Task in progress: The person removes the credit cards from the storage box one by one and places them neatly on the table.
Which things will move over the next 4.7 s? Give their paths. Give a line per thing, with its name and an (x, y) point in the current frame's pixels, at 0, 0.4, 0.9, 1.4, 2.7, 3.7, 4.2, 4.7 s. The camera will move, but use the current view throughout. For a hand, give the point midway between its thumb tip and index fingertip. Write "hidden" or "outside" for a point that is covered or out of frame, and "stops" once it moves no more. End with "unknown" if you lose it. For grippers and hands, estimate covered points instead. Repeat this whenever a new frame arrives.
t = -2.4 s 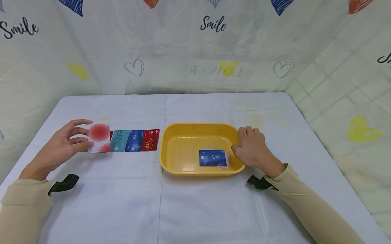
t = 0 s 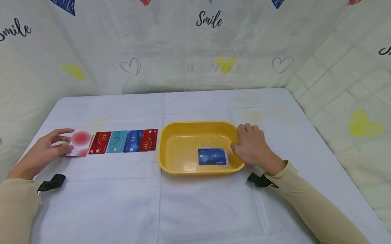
left hand: (78, 137) (79, 136) (80, 136) (80, 136) (78, 134) (106, 128) (124, 128) (141, 130)

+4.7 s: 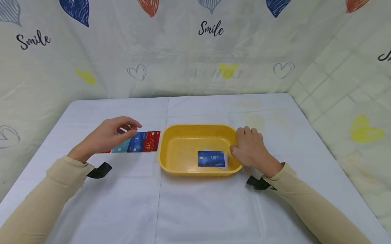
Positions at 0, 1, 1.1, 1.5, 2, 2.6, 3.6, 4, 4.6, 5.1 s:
left hand: (143, 131) (165, 134) (168, 135) (176, 138) (187, 142) (201, 150) (214, 150) (221, 153) (225, 156) (225, 159)

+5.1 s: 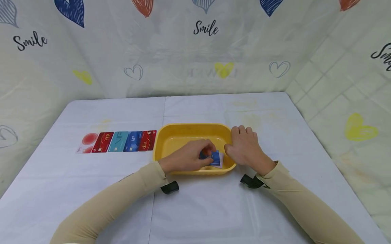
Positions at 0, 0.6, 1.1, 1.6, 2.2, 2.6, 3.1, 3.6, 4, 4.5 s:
left hand: (219, 157) (217, 159) (217, 160) (215, 158) (215, 157) (215, 157) (210, 156) (211, 157) (211, 158) (211, 153)

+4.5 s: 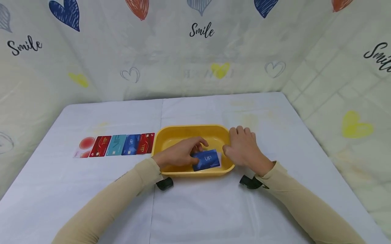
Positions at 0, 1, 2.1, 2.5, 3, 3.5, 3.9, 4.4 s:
blue VIP card: (205, 160) (205, 159) (206, 156) (206, 156) (206, 156) (207, 152) (206, 149) (203, 149)
left hand: (209, 155) (208, 153) (211, 149) (210, 149) (210, 149) (209, 146) (208, 143) (206, 142)

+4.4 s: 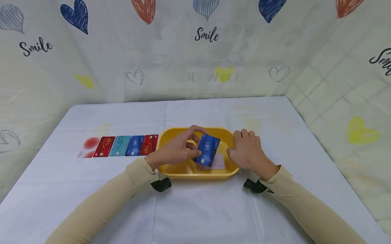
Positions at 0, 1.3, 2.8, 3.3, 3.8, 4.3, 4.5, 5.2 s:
blue VIP card: (206, 150) (197, 149) (184, 146) (176, 145) (172, 143) (164, 140) (160, 139) (151, 139)
left hand: (209, 144) (199, 142) (185, 139) (178, 139) (173, 136) (165, 134) (160, 133) (151, 133)

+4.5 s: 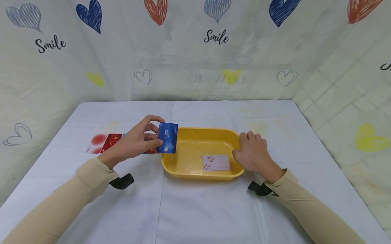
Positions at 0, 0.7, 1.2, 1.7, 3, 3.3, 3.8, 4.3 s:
blue VIP card: (167, 138) (158, 138) (151, 139) (147, 143) (148, 159) (149, 160) (149, 163) (149, 166)
left hand: (168, 132) (158, 132) (151, 133) (147, 138) (151, 153) (151, 155) (152, 158) (151, 161)

